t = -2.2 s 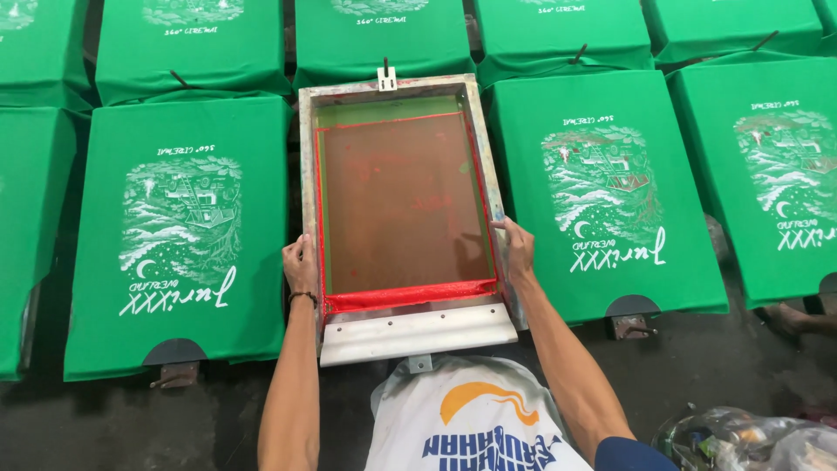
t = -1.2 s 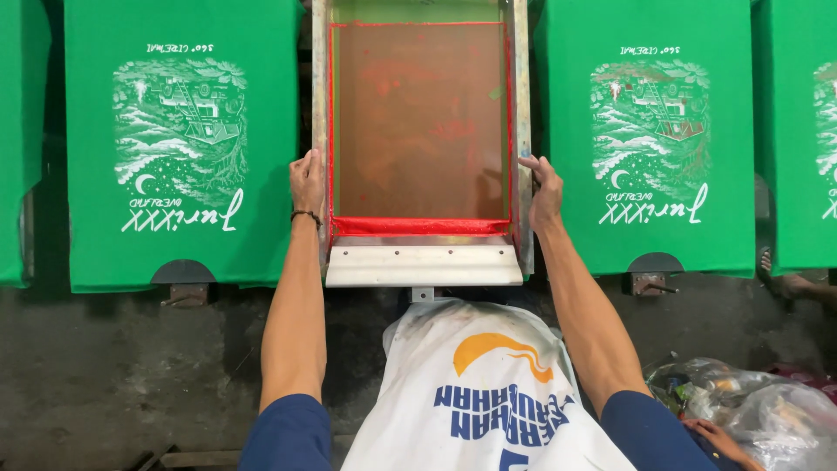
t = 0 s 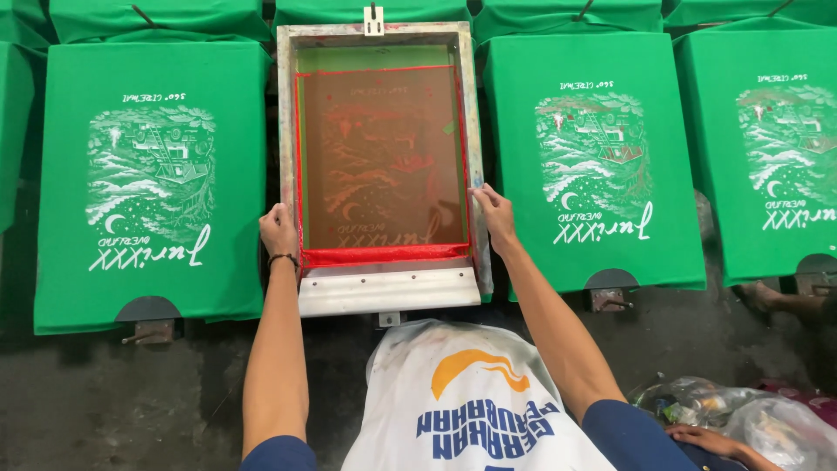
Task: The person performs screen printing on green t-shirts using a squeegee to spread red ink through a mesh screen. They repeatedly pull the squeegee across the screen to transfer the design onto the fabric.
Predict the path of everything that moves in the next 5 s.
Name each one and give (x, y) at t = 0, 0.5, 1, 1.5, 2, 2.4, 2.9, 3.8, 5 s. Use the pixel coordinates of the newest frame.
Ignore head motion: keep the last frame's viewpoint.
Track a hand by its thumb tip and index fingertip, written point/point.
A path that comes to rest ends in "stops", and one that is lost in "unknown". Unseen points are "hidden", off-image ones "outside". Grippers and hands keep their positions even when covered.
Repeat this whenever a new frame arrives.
metal-framed mesh printing screen: (382, 162) (368, 169) (340, 168) (337, 164) (340, 164) (342, 169) (379, 156) stops
aluminum squeegee: (388, 288) (376, 300) (352, 297) (351, 296) (352, 299) (352, 299) (342, 307) (351, 296) (349, 293)
left hand: (285, 205)/(285, 208) (270, 215)/(267, 211) (252, 217)/(250, 216) (245, 216)/(248, 217) (251, 216)/(251, 213) (254, 222)/(247, 216) (276, 252)/(266, 234) (284, 310)/(281, 303) (275, 311)/(277, 302)
right hand: (475, 190)/(469, 187) (462, 205)/(462, 200) (434, 205)/(427, 203) (432, 204)/(426, 203) (427, 202)/(422, 203) (427, 216)/(431, 215) (385, 329)/(388, 297) (404, 304)/(411, 300) (398, 298)/(405, 293)

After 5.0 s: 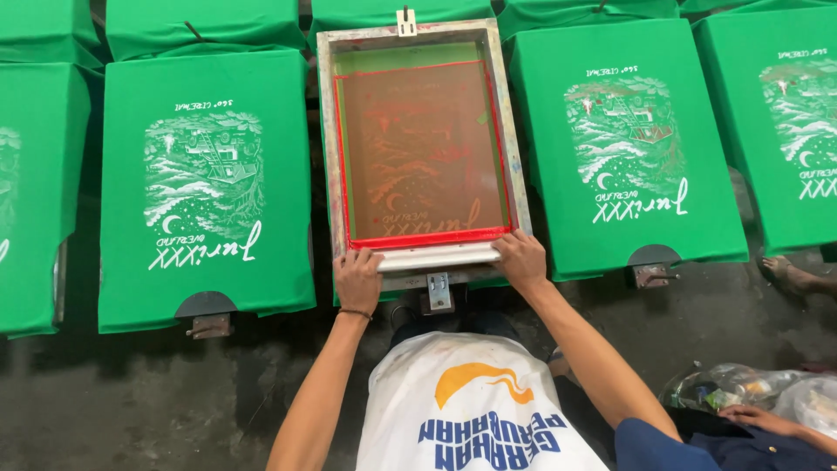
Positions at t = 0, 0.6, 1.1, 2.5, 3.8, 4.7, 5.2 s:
aluminum squeegee: (437, 256) (431, 242) (408, 32) (413, 126) outside (410, 19) (415, 96)
left hand: (378, 271)/(380, 261) (373, 251)/(369, 245) (355, 27)/(348, 26) (359, 125)/(354, 120) outside (360, 13)/(355, 5) (367, 95)/(361, 86)
right hand: (489, 255)/(496, 249) (489, 240)/(499, 236) (456, 23)/(471, 14) (455, 120)/(468, 116) outside (444, 9)/(466, 6) (453, 88)/(469, 86)

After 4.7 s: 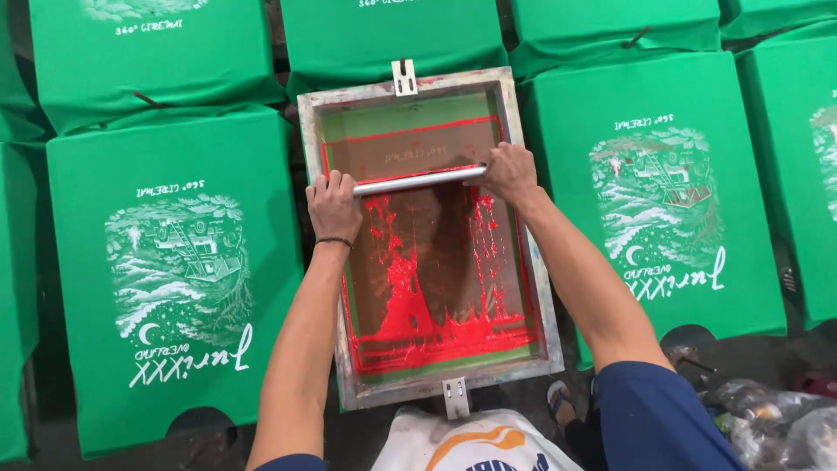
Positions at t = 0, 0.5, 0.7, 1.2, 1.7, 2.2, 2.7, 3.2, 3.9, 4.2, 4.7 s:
metal-framed mesh printing screen: (425, 235) (425, 235) (425, 235) (425, 235) (425, 235) (425, 235) (425, 235) (451, 394) (452, 408) (452, 441) outside
aluminum squeegee: (420, 181) (432, 289) (438, 330) (447, 430) outside outside outside outside outside outside outside
left hand: (355, 193)/(348, 190) (372, 312)/(364, 313) (379, 361)/(372, 364) outside outside outside outside (354, 434)/(326, 413) (342, 434)/(321, 408) (329, 461)/(312, 434) outside/(225, 470)
right hand: (468, 178)/(496, 173) (483, 294)/(504, 286) (492, 334)/(515, 326) (509, 434)/(528, 432) outside outside outside (566, 426)/(567, 410) (604, 441)/(577, 425) outside/(583, 461) outside

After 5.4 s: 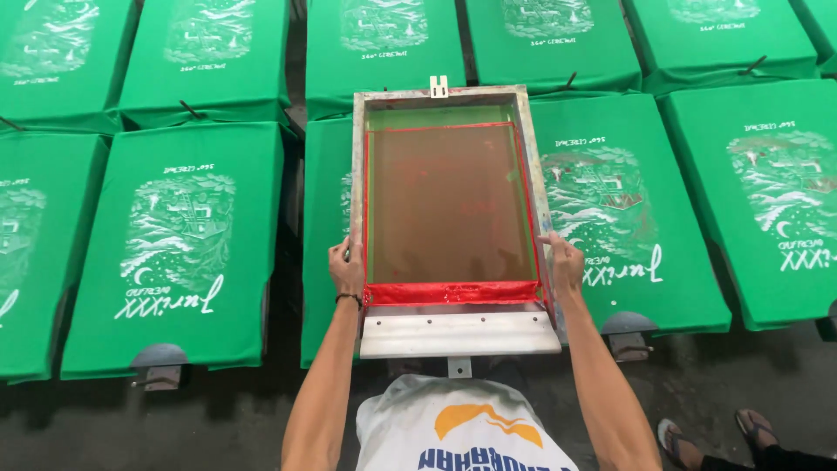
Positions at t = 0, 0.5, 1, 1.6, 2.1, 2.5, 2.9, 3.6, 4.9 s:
metal-framed mesh printing screen: (447, 213) (369, 237) (353, 234) (524, 227) (538, 204) (543, 202) (498, 194) stops
aluminum squeegee: (459, 332) (373, 357) (355, 354) (552, 341) (569, 319) (574, 316) (574, 312) (562, 288) (573, 251)
left hand: (358, 244)/(347, 237) (282, 268)/(273, 259) (266, 266)/(259, 258) (444, 265)/(431, 258) (462, 244)/(446, 236) (467, 241)/(451, 232) (481, 232)/(470, 220) (531, 255)/(525, 258) (531, 259)/(526, 253)
right hand: (552, 230)/(540, 234) (458, 255)/(451, 259) (440, 251)/(435, 255) (639, 239)/(624, 244) (651, 222)/(635, 226) (656, 219)/(641, 222) (627, 232)/(625, 228) (614, 294)/(620, 279) (625, 242)/(634, 247)

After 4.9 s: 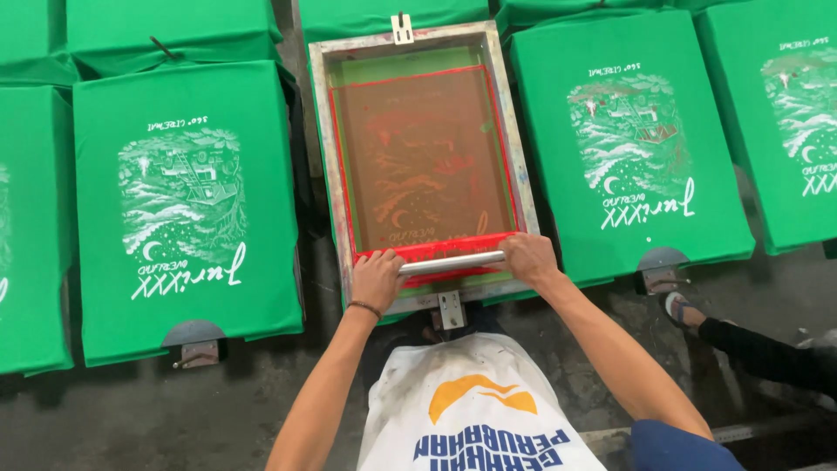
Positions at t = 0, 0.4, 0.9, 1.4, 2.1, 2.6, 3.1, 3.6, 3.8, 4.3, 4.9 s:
aluminum squeegee: (451, 264) (418, 59) outside (409, 4) (430, 137) (439, 223) (426, 163) outside outside outside (429, 74)
left hand: (405, 276)/(399, 270) (373, 73)/(366, 66) outside outside (388, 149)/(380, 138) (390, 242)/(384, 233) (374, 171)/(367, 167) outside outside outside (384, 81)/(379, 71)
right hand: (502, 254)/(510, 260) (463, 44)/(472, 48) outside outside/(461, 0) (472, 125)/(481, 127) (481, 220)/(491, 214) (471, 161)/(484, 155) outside outside outside (466, 63)/(478, 66)

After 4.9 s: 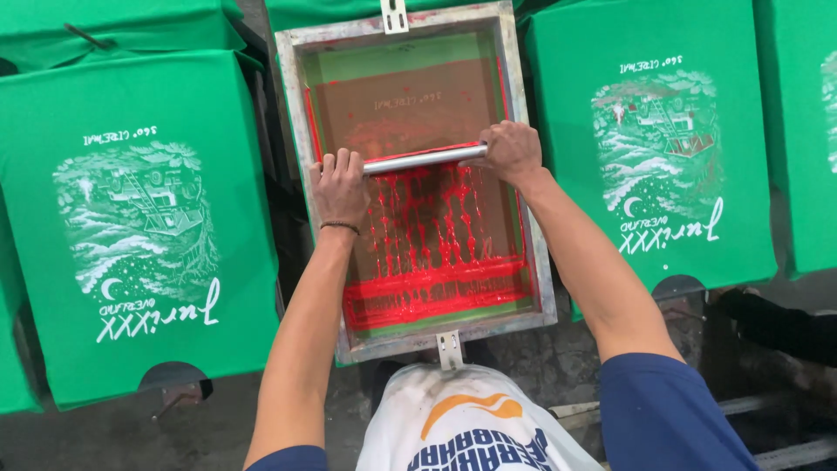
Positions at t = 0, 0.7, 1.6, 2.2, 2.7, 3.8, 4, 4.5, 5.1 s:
metal-framed mesh printing screen: (416, 183) (416, 183) (416, 183) (416, 183) (416, 183) (495, 369) (498, 377) (507, 398) (491, 386)
aluminum squeegee: (424, 160) (437, 316) (440, 453) outside outside outside outside outside outside
left hand: (362, 176)/(355, 172) (375, 334)/(370, 339) outside outside outside (361, 404)/(339, 383) (363, 410)/(343, 386) (359, 436)/(341, 405) (328, 429)/(315, 400)
right hand: (475, 149)/(491, 153) (483, 307)/(501, 304) (492, 433)/(503, 432) outside outside (678, 412)/(641, 393) (686, 420)/(649, 403) (701, 432)/(659, 413) (696, 428)/(652, 406)

